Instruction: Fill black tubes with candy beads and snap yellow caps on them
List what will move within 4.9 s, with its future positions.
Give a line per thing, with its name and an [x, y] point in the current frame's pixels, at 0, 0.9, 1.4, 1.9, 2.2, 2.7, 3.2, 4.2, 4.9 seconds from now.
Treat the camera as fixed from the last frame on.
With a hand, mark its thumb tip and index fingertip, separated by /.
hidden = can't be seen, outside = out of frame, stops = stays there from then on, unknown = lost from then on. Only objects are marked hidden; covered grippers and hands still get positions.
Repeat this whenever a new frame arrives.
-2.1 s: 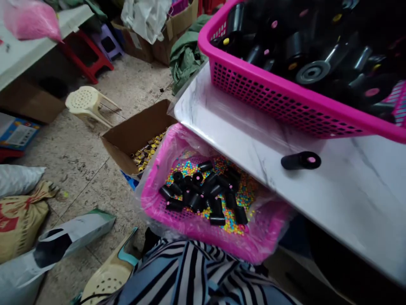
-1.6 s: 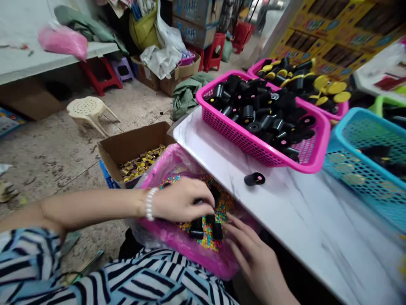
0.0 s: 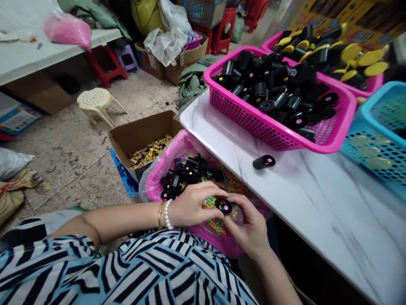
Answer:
black tube with pink center: [223, 206] [226, 213] [249, 204] [239, 204] [235, 206] [254, 209] [278, 176] stops
black tube with yellow center: hidden hidden [203, 206] [206, 209] [208, 208] [212, 210] [217, 207] [213, 211] [208, 210]
left hand: [227, 216]/[230, 197] [197, 205]/[194, 200] [201, 215]/[208, 204] [204, 218]/[207, 208] [208, 218]/[214, 205] [213, 219]/[222, 208] [215, 217]/[224, 205] [211, 201]/[212, 192] [193, 205]/[193, 201]
right hand: [224, 211]/[225, 202] [228, 218]/[226, 208] [248, 209]/[251, 199] [241, 210]/[238, 202] [240, 211]/[235, 203] [249, 215]/[259, 199] [272, 194]/[291, 180] [215, 214]/[214, 209] [209, 215]/[209, 209]

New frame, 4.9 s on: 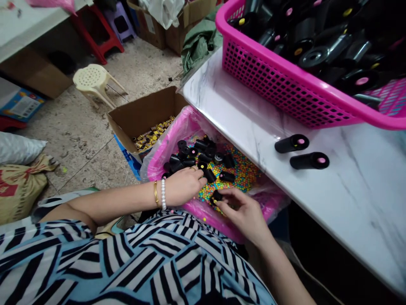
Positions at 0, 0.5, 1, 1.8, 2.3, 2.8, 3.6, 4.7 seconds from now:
black tube with yellow center: [216, 197] [231, 205] [225, 208] [216, 213] [270, 197] [335, 177] stops
black tube with pink center: hidden hidden hidden hidden hidden hidden [233, 202] [348, 156]
black tube with pink center: hidden hidden hidden hidden hidden hidden [212, 199] [231, 200]
left hand: [200, 191]/[200, 186] [206, 194]/[205, 190] [192, 200]/[195, 196] [178, 215]/[189, 209] [182, 210]/[188, 205] [194, 201]/[192, 192] [207, 200]/[216, 195] [234, 204]/[239, 197]
right hand: [216, 201]/[217, 195] [235, 208]/[231, 196] unknown

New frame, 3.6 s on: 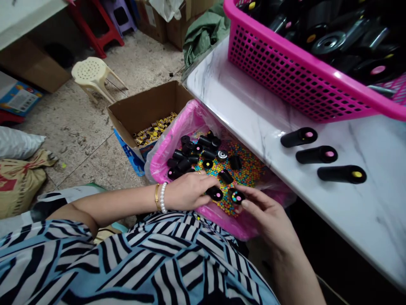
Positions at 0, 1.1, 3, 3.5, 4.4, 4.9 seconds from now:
black tube with pink center: [237, 197] [359, 151] stops
black tube with pink center: [215, 194] [236, 195] hidden outside [386, 217] [388, 220]
left hand: [211, 195]/[220, 190] [240, 199]/[245, 191] unknown
right hand: [237, 200]/[233, 187] [304, 212]/[302, 190] [404, 250]/[387, 224] outside outside outside/[395, 211]

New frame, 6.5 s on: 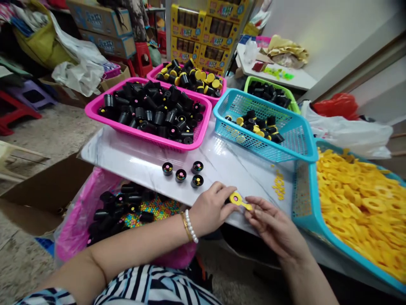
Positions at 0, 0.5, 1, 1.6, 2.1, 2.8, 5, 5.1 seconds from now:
black tube with yellow center: [197, 180] [197, 180] [197, 180] [197, 180] [197, 180] [198, 179] [225, 197] [225, 196]
black tube with pink center: [231, 200] [231, 200] [230, 197] [240, 183] [234, 201] hidden hidden hidden
yellow plastic cap: [236, 199] [234, 197] [236, 196] [249, 184] [238, 201] hidden hidden hidden
yellow plastic cap: hidden hidden hidden hidden hidden hidden [311, 198] [253, 202]
left hand: [238, 205]/[238, 192] [235, 204]/[240, 196] [227, 205]/[231, 195] [224, 194]/[230, 182] [235, 194]/[230, 189] [199, 186]/[197, 182] [223, 202]/[224, 194] [224, 202]/[224, 194]
right hand: [252, 206]/[247, 197] [232, 192]/[234, 193] [234, 191]/[233, 185] [240, 189]/[239, 178] [227, 207]/[223, 201] [320, 202]/[329, 207] [285, 209]/[291, 208] [260, 210]/[265, 210]

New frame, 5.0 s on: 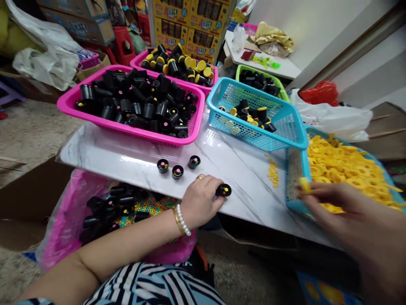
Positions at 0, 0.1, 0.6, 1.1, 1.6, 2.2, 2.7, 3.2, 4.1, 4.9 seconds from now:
black tube with pink center: [194, 162] [194, 162] [194, 162] [194, 162] [194, 162] [194, 162] [194, 162] [194, 162] [194, 162] [220, 185]
yellow plastic cap: [305, 185] [250, 193] [229, 192] [227, 191] [225, 193] [229, 193] [229, 194] [228, 192] hidden hidden
left hand: [222, 196]/[223, 188] [222, 196]/[223, 188] [224, 195]/[225, 188] [225, 197]/[224, 194] [230, 195]/[229, 200] [226, 198]/[228, 199] [231, 190]/[232, 193] [232, 202]/[229, 193] [226, 203]/[225, 192] [222, 194]/[226, 179]
right hand: [282, 198]/[286, 196] [259, 200]/[263, 200] [233, 192]/[232, 189] [227, 187]/[231, 188] [229, 189]/[232, 191] [230, 189]/[234, 190] [229, 188]/[233, 191] [234, 184]/[230, 185] [218, 145]/[224, 116] [324, 200]/[327, 190]

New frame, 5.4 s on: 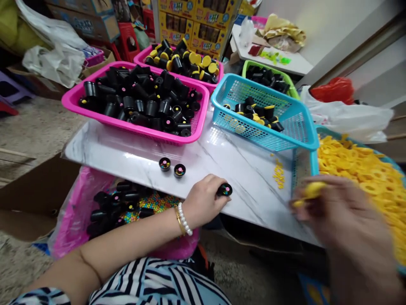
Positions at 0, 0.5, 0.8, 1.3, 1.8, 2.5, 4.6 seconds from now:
black tube with pink center: [180, 170] [180, 170] [180, 170] [180, 170] [180, 170] [180, 170] [213, 180]
yellow plastic cap: [313, 190] [239, 195] [237, 195] [229, 191] [229, 193] [227, 194] hidden
left hand: [226, 198]/[228, 189] [226, 198]/[229, 189] [227, 198]/[227, 192] [227, 197]/[230, 191] [226, 198]/[226, 195] [236, 205]/[232, 187] [211, 186]/[212, 184]
right hand: [311, 182]/[295, 179] [239, 193]/[233, 178] [234, 191]/[233, 189] [229, 188]/[227, 186] [227, 190]/[226, 187] [230, 191]/[231, 191] unknown

